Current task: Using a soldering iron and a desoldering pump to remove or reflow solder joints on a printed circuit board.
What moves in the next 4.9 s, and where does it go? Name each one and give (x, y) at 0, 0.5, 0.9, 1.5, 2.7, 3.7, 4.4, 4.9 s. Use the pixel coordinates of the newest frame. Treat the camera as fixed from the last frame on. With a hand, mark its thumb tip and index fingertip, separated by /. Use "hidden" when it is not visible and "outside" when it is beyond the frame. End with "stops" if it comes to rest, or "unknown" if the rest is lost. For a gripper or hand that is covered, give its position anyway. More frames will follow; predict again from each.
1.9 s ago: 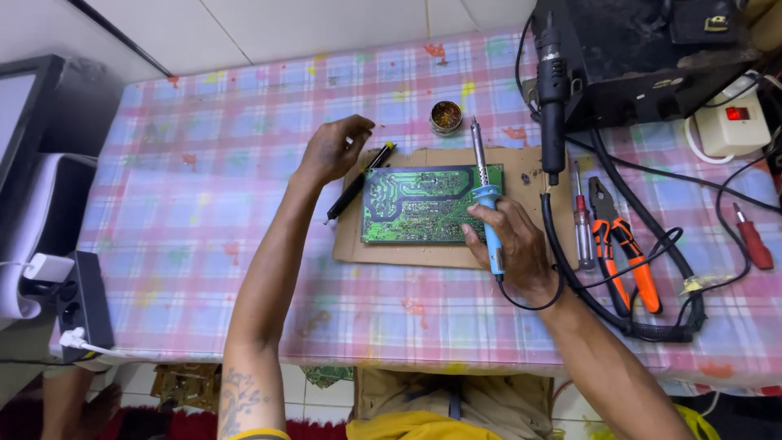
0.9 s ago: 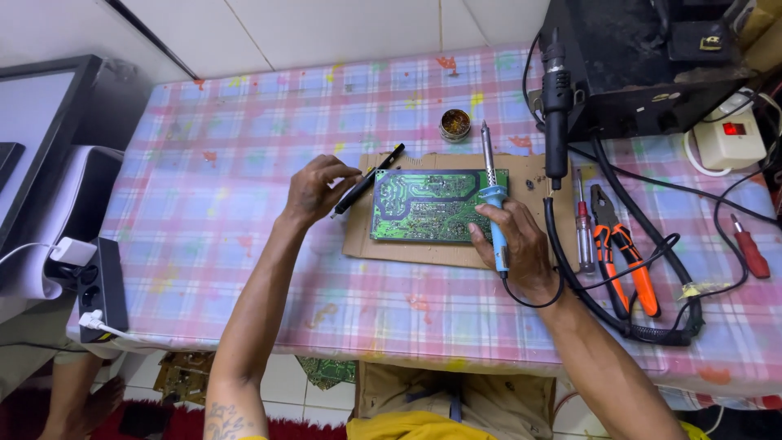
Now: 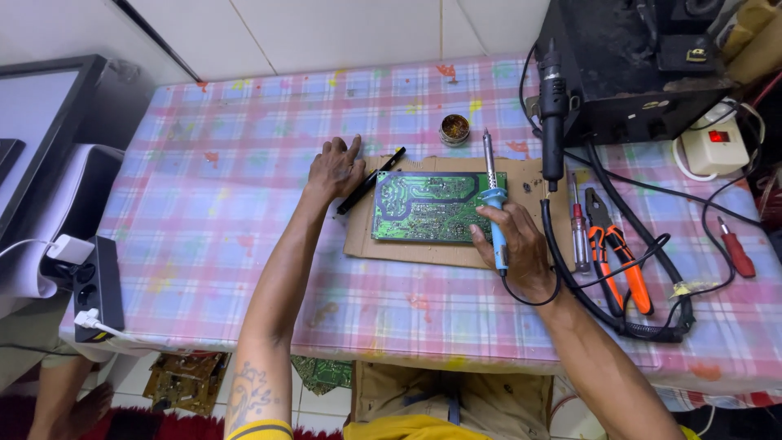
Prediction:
blue soldering iron: (495, 202) (494, 200) (490, 203) (501, 213) (500, 211) (496, 212) (498, 208) (501, 236)
black and yellow desoldering pump: (371, 181) (371, 181) (370, 177) (352, 153) (358, 167) (318, 161) (321, 154) (340, 174)
left hand: (361, 162)/(357, 141) (354, 170)/(361, 150) (363, 195)/(363, 187) (343, 172)/(342, 151) (353, 171)/(375, 161) (322, 155)/(327, 150) (326, 162)/(338, 155) (323, 181)/(357, 186)
right hand: (473, 228)/(477, 209) (471, 226)/(476, 207) (469, 227)/(473, 210) (497, 226)/(499, 200) (492, 214)/(499, 205) (490, 212)/(496, 205) (497, 220)/(502, 199) (493, 244)/(514, 240)

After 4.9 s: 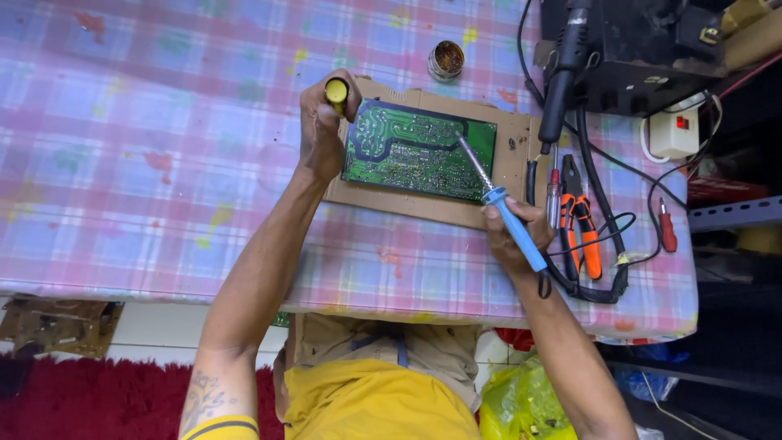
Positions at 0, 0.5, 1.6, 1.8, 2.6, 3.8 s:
black and yellow desoldering pump: (337, 100) (446, 65) (424, 76) (428, 84) stops
left hand: (323, 108)/(350, 119) (432, 64)/(452, 96) (420, 50)/(428, 93) (426, 66)/(434, 96) stops
right hand: (488, 208)/(510, 206) (504, 201)/(516, 203) (507, 198)/(516, 198) (503, 195)/(511, 198) (495, 200)/(500, 202) (502, 200)/(503, 202)

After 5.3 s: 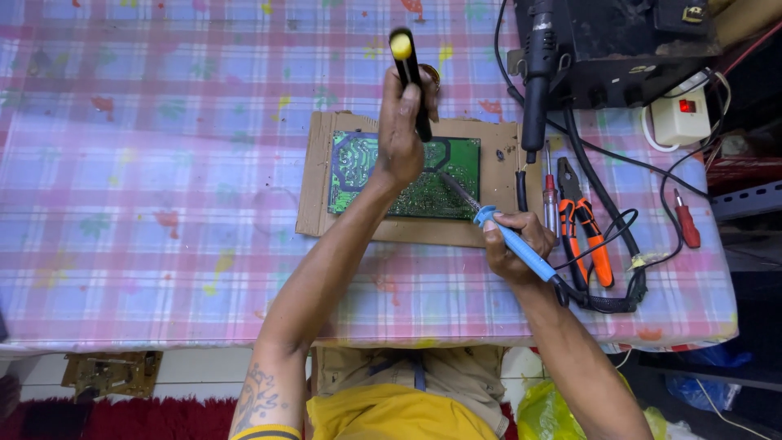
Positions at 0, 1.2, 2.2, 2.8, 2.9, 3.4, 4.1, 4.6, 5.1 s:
black and yellow desoldering pump: (413, 86) (401, 117) (401, 115) (404, 116) (404, 117) (407, 117) (412, 102) (374, 64) (395, 102)
left hand: (412, 89)/(430, 82) (393, 102)/(408, 130) (389, 100)/(409, 129) (394, 100)/(409, 128) (394, 101)/(411, 129) (396, 99)/(414, 130) (401, 100)/(435, 107) (385, 64)/(399, 57) (379, 78)/(402, 117)
right hand: (491, 223)/(503, 220) (485, 215)/(490, 216) (492, 211)/(498, 210) (492, 209)/(493, 209) (487, 210)/(490, 211) (493, 205)/(496, 211) (508, 219)/(514, 218) (493, 216)/(501, 213) (490, 214)/(499, 211)

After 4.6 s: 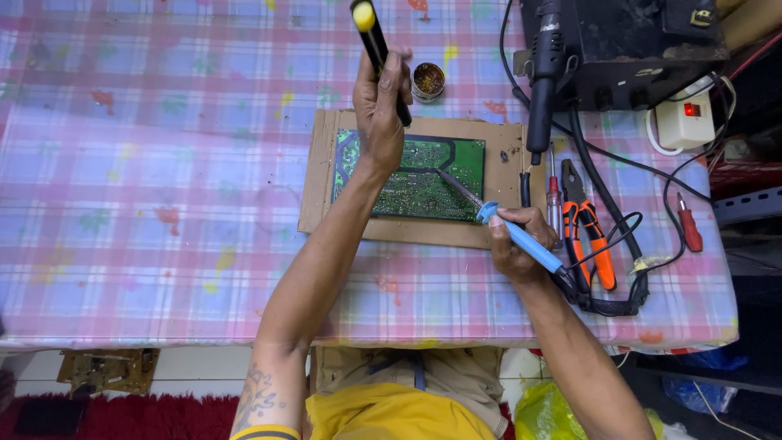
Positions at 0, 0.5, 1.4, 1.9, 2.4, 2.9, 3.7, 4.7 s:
black and yellow desoldering pump: (382, 64) (402, 102) (403, 117) (413, 119) (386, 77) (380, 98) (396, 129) (409, 134)
left hand: (393, 64)/(408, 57) (388, 77)/(409, 117) (386, 100)/(413, 124) (396, 103)/(426, 128) (393, 77)/(412, 71) (384, 104)/(386, 63) (382, 129)/(413, 145) (393, 117)/(419, 143)

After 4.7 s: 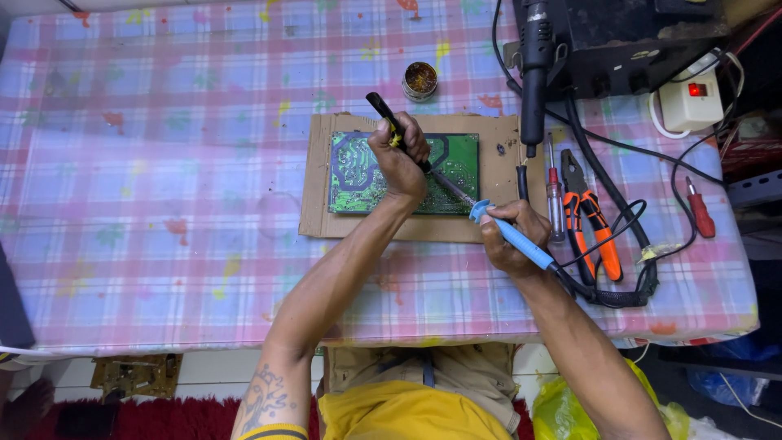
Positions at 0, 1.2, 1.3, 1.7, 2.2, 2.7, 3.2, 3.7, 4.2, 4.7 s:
blue soldering iron: (485, 215) (491, 195) (488, 192) (495, 203) (507, 213) (500, 214) (478, 229) (473, 236) stops
black and yellow desoldering pump: (398, 134) (348, 116) (348, 119) (336, 138) (332, 132) stops
left hand: (381, 118)/(409, 142) (357, 125)/(364, 121) (387, 150)/(354, 119) (377, 190)/(338, 132) (374, 192)/(331, 127) stops
right hand: (489, 214)/(490, 216) (495, 203)/(493, 185) (488, 201)/(491, 181) (488, 208)/(502, 191) (505, 209)/(517, 215) (501, 210)/(511, 215) (473, 233)/(484, 235) (469, 242)/(470, 242) stops

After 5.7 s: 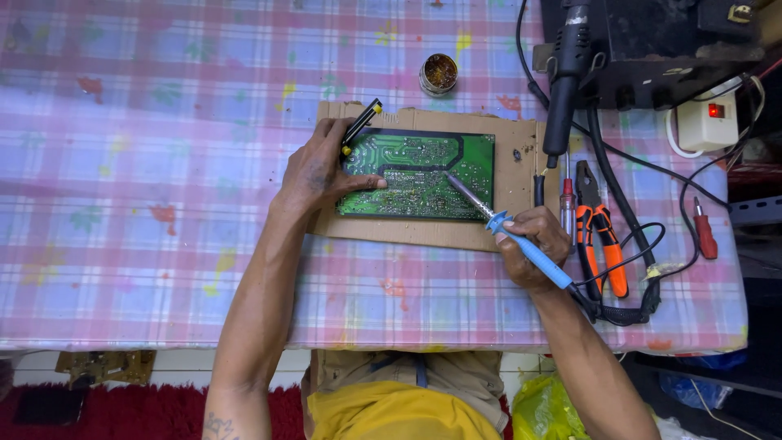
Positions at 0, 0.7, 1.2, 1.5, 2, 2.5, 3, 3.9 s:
blue soldering iron: (502, 225) (513, 229) (514, 226) (535, 211) (505, 90) (473, 76) (557, 114) (565, 210)
black and yellow desoldering pump: (354, 128) (320, 117) (361, 137) (355, 139) (338, 146) (331, 115) (299, 116) (281, 147)
green circuit board: (417, 175) (422, 185) (425, 190) (422, 187) (414, 182) stops
left hand: (388, 189)/(357, 123) (315, 131)/(329, 110) (398, 183)/(358, 122) (387, 183)/(350, 135) (379, 169)/(341, 118) (336, 126)/(330, 112) (295, 127)/(300, 107) (265, 145)/(304, 163)
right hand: (503, 226)/(506, 231) (516, 231)/(519, 230) (516, 229)/(518, 225) (541, 218)/(542, 205) (511, 77)/(509, 83) (469, 63)/(472, 70) (577, 100)/(563, 104) (596, 211)/(578, 201)

